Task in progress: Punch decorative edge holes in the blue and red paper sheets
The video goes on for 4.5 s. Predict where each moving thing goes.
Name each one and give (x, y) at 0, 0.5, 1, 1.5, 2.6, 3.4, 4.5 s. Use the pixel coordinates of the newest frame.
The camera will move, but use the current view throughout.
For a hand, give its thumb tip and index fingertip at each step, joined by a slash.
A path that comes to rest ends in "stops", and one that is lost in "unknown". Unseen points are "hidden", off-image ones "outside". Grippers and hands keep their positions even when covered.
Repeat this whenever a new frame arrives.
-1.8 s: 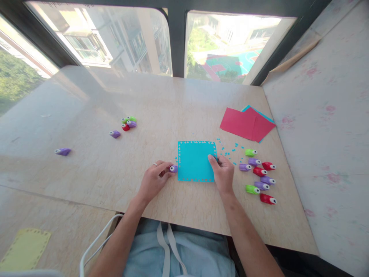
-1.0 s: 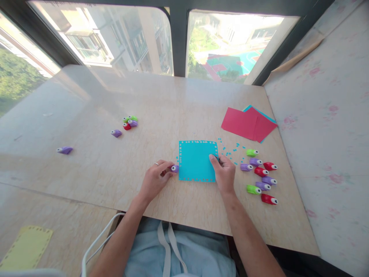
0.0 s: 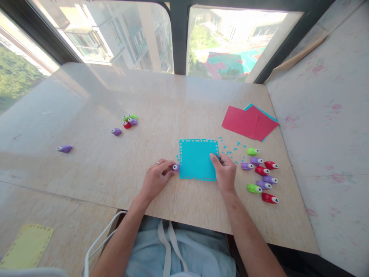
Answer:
left hand: (176, 170)/(177, 167) (176, 170)/(177, 167) (177, 171)/(178, 167) (180, 170)/(179, 166) (184, 163)/(171, 171) (182, 163)/(175, 170) (182, 167)/(178, 157)
right hand: (212, 154)/(216, 164) (213, 154)/(216, 164) (213, 154)/(215, 164) (213, 154)/(214, 164) (210, 154)/(211, 162) (210, 154)/(208, 159) (211, 156)/(212, 164)

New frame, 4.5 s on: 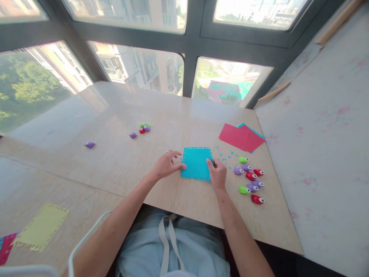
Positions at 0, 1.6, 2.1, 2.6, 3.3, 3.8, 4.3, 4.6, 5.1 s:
purple craft punch: (179, 166) hidden hidden (238, 182) stops
purple craft punch: (133, 135) (133, 135) (133, 135) (133, 135) (133, 135) (133, 136) (138, 142) (156, 152) (169, 160)
left hand: (185, 166)/(182, 158) (233, 177)/(233, 172) (242, 175)/(244, 174) (222, 176)/(223, 177) (135, 147)/(132, 140) (133, 138)/(132, 136) (141, 145)/(137, 142) (157, 154)/(154, 152) (172, 161)/(172, 157)

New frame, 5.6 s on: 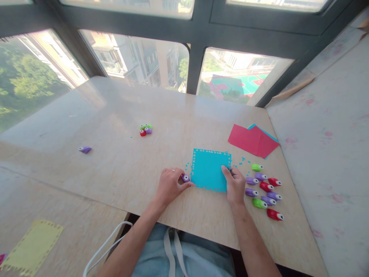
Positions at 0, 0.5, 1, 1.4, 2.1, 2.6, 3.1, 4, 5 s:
left hand: (194, 184)/(184, 178) (190, 186)/(188, 172) (185, 183)/(186, 177) (182, 180)/(186, 176) (186, 181)/(188, 175) (187, 181)/(189, 174) (185, 178)/(184, 170) (187, 178)/(185, 172) (193, 169)/(179, 185)
right hand: (224, 166)/(229, 176) (222, 167)/(227, 178) (223, 167)/(228, 177) (221, 167)/(226, 177) (220, 166)/(219, 172) (221, 166)/(221, 173) (219, 165)/(219, 173) (217, 166)/(215, 171) (217, 166)/(216, 172)

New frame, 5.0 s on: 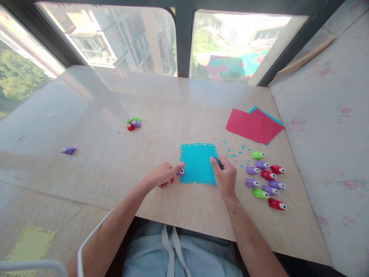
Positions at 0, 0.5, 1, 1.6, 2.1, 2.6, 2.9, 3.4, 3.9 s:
left hand: (186, 163)/(172, 181) (187, 166)/(171, 181) (188, 169)/(174, 181) (189, 170)/(176, 180) (188, 172)/(175, 178) (189, 173)/(178, 176) (189, 175)/(177, 177) (190, 177)/(174, 176) (185, 180)/(182, 169)
right hand: (212, 158)/(212, 164) (213, 158)/(212, 164) (214, 158)/(213, 165) (214, 159)/(213, 165) (214, 159)/(212, 163) (214, 160)/(213, 165) (214, 160)/(212, 163) (214, 161)/(215, 166) (216, 161)/(219, 170)

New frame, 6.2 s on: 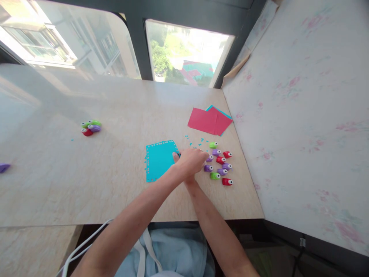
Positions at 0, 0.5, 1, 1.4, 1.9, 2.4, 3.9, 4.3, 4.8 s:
purple craft punch: (209, 158) (209, 159) (203, 164) stops
red craft punch: (87, 132) (87, 132) (87, 132) (87, 132) (84, 135) (83, 137) (107, 168) (127, 178) (139, 178)
left hand: (201, 163)/(202, 164) (199, 164)/(201, 164) (173, 153)/(176, 152) (84, 144)/(86, 140) (90, 137)/(83, 132) (89, 137)/(86, 136) (112, 170)/(111, 166) (127, 182)/(131, 176) (136, 182)/(142, 175)

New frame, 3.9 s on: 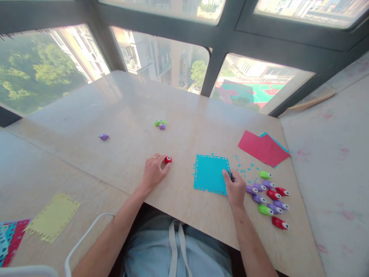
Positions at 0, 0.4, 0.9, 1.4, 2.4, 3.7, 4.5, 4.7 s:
red craft punch: (168, 160) (183, 175) (190, 179) (192, 177) stops
left hand: (169, 163)/(169, 159) (180, 178)/(184, 174) (185, 181)/(192, 177) (190, 182)/(193, 175) stops

